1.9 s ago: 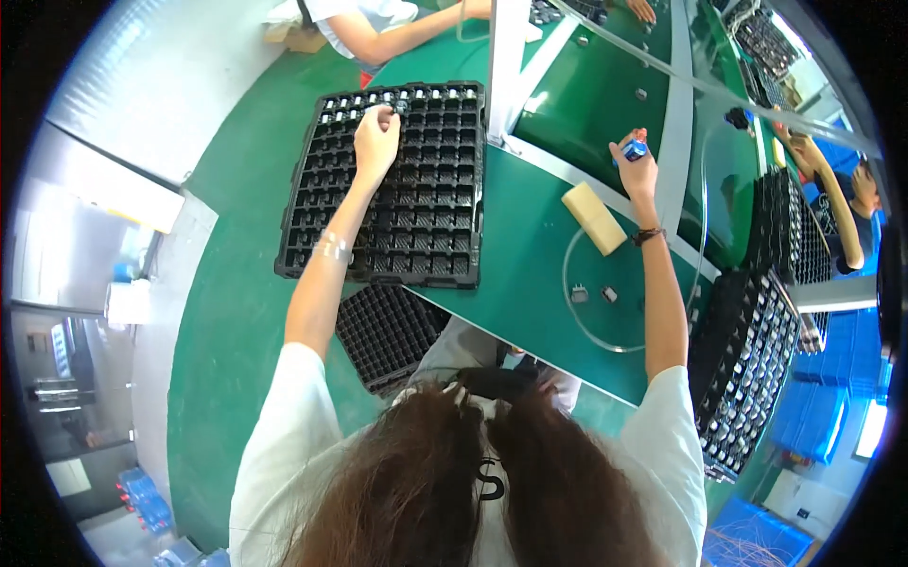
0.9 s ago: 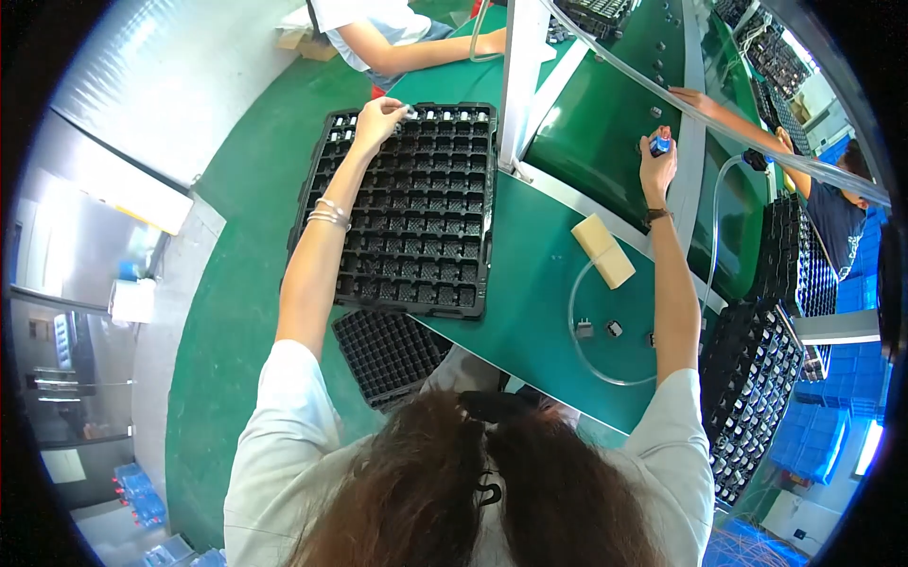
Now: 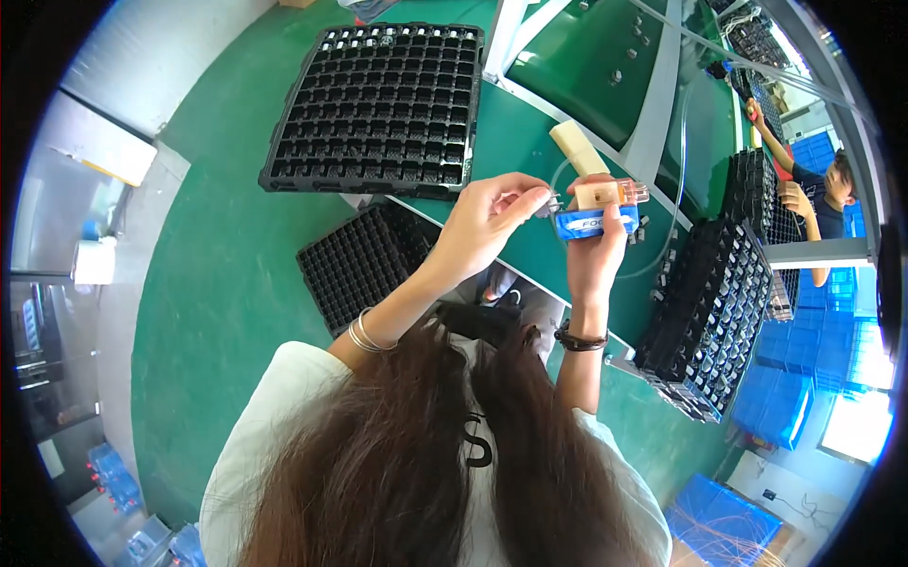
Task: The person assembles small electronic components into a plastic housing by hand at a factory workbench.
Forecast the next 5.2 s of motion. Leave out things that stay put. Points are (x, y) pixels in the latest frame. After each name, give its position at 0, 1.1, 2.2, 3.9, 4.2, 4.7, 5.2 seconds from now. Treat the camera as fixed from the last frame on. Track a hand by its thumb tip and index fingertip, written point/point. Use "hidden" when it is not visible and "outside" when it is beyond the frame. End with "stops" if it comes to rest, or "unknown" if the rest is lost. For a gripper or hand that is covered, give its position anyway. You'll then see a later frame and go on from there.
handheld tester with blue battery: (599, 208) (566, 237) (598, 144) (610, 156) (588, 186) (592, 195) (586, 198)
small grey metal component: (546, 206) (534, 235) hidden (582, 156) (554, 190) (557, 198) (555, 200)
left hand: (541, 194)/(552, 191) (529, 225)/(537, 216) (465, 211)/(487, 215) (478, 197)/(494, 194) (549, 185)/(558, 179) (546, 199)/(553, 187) (551, 200)/(553, 185)
right hand: (609, 203)/(598, 178) (571, 232)/(562, 207) (581, 163)/(618, 146) (614, 160)/(611, 147) (595, 190)/(591, 167) (600, 200)/(596, 178) (595, 205)/(587, 185)

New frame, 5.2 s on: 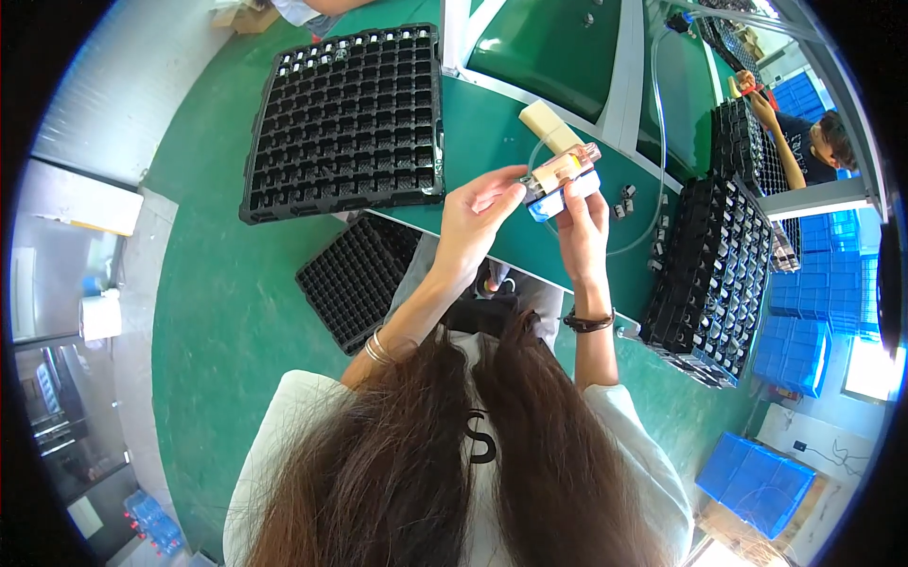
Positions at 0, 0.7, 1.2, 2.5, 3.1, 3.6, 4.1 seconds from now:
handheld tester with blue battery: (562, 180) (574, 115) (570, 116) (572, 122) (572, 109) (571, 114) (563, 214)
small grey metal component: (529, 187) hidden hidden hidden hidden hidden (501, 222)
left hand: (523, 189)/(525, 172) (453, 190)/(472, 188) (386, 192)/(407, 187) unknown
right hand: (571, 186)/(561, 166) (558, 127)/(581, 110) (558, 135)/(576, 119) (560, 133)/(579, 134) (559, 124)/(580, 122) (556, 126)/(575, 125) (569, 221)/(557, 207)

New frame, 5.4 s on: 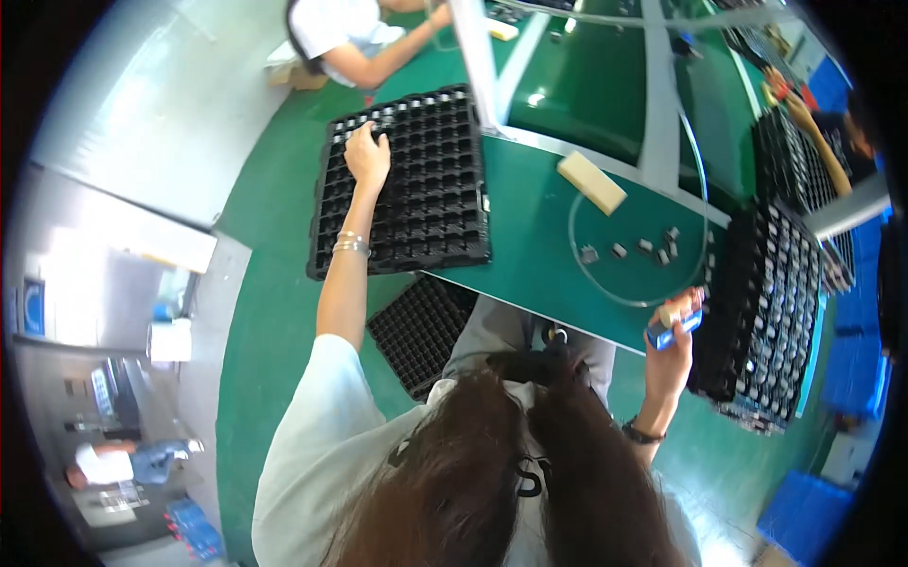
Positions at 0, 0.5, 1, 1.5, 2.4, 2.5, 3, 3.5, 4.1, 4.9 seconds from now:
handheld tester with blue battery: (675, 319) (718, 461) (675, 352) (639, 288) (598, 286) (596, 287) (589, 288) (615, 172) (606, 165) (608, 164)
small grey metal component: hidden (389, 111) (393, 114) (483, 184) (563, 290) (565, 290) (554, 289) hidden hidden hidden
left hand: (383, 135)/(370, 123) (396, 114)/(381, 111) (387, 111)/(383, 111) (468, 175)/(487, 169) (552, 283)/(557, 276) (547, 282)/(555, 276) (556, 288)/(559, 275) (494, 267)/(510, 258) (428, 275)/(445, 269) unknown
right hand: (681, 326)/(683, 299) (764, 493)/(749, 502) (764, 496)/(770, 522) (651, 278)/(636, 244) (603, 282)/(610, 246) (599, 283)/(609, 249) (582, 287)/(598, 257) (605, 171)/(624, 160) (597, 194)/(627, 167) (594, 173)/(614, 165)

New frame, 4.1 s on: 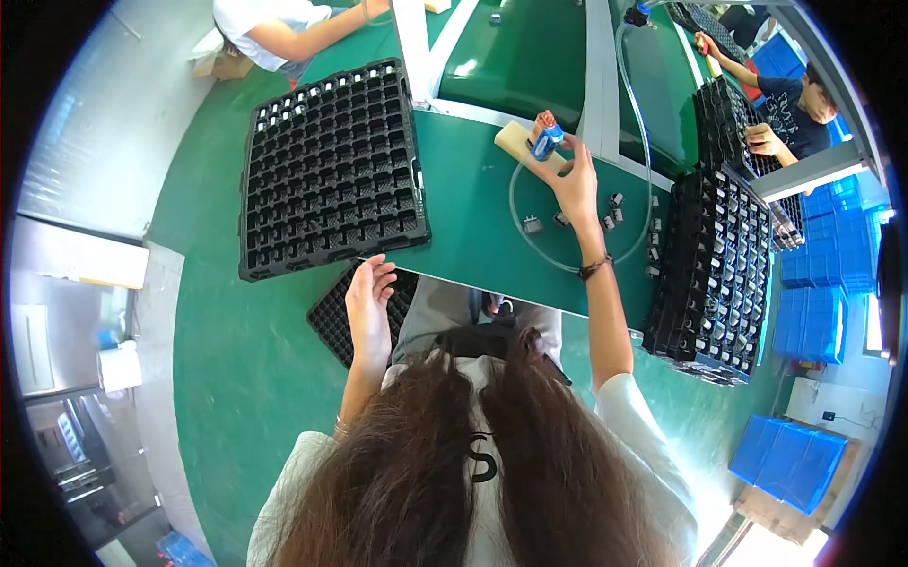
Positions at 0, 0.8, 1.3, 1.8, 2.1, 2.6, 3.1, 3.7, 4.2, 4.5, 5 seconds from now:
handheld tester with blue battery: (545, 136) (546, 135) (569, 84) (563, 69) (568, 63) (575, 85) (542, 192) (551, 197) (557, 256) (550, 256) (545, 260)
small grey metal component: hidden hidden hidden hidden hidden (348, 117) (501, 250) (471, 226) (497, 246) (506, 253) (512, 265)
right hand: (536, 166)/(566, 137) (532, 145)/(552, 136) (550, 82)/(563, 80) (549, 68)/(563, 66) (554, 65)/(569, 64) (568, 73)/(565, 73) (546, 177)/(545, 166) (556, 184)/(553, 176) (574, 243)/(557, 225) (559, 244)/(550, 225) (552, 248)/(538, 234)

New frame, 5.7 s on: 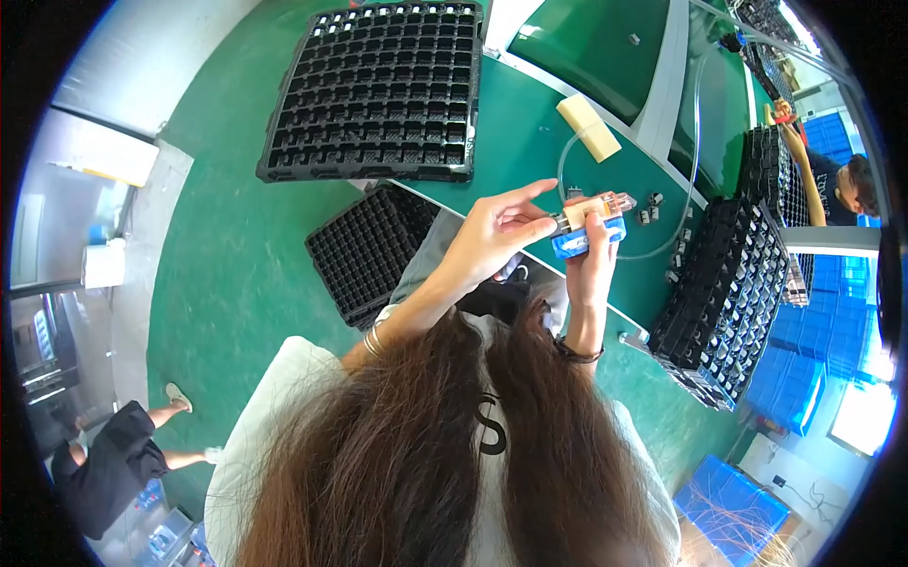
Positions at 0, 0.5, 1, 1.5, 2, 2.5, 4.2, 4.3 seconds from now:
handheld tester with blue battery: (590, 224) (586, 221) (617, 162) (611, 123) (610, 123) (631, 86) (590, 226) (589, 226)
small grey metal component: (560, 224) (558, 215) (591, 150) hidden hidden hidden (650, 43) (650, 43)
small grey metal component: hidden hidden hidden hidden hidden (349, 29) (555, 217) (557, 220)
left hand: (548, 228)/(553, 196) (549, 222)/(547, 187) (511, 186)/(515, 170) (440, 163)/(451, 160) (357, 80)/(353, 69) (362, 31)/(350, 21) (551, 220)/(561, 208) (553, 223)/(563, 212)
right hand: (597, 215)/(587, 198) (591, 211)/(581, 198) (610, 154)/(610, 153) (592, 128)/(619, 121) (594, 154)/(629, 128) (612, 88)/(626, 85) (607, 217)/(588, 199) (609, 218)/(588, 200)

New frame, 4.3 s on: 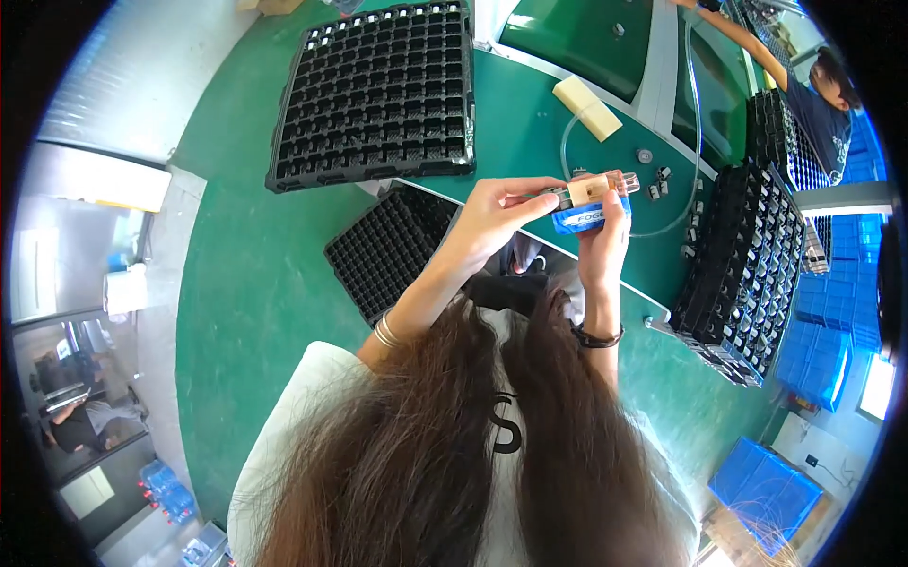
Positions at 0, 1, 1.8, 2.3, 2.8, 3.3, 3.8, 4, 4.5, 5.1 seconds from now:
handheld tester with blue battery: (593, 201) (594, 185) (604, 96) (610, 97) (599, 87) (631, 138) (663, 195) (672, 206) (664, 212) (615, 185)
small grey metal component: hidden hidden hidden hidden hidden hidden (311, 41) (313, 35) (307, 43) (526, 137)
left hand: (555, 200)/(565, 189) (549, 189)/(547, 167) (471, 173)/(484, 166) unknown
right hand: (611, 190)/(590, 175) (608, 171)/(584, 168) (584, 119)/(621, 88) (595, 107)/(619, 94) (584, 97)/(607, 88) (614, 137)/(628, 129) (647, 183)/(663, 176) (653, 190)/(663, 188) (646, 196)/(657, 192) (636, 174)/(616, 162)

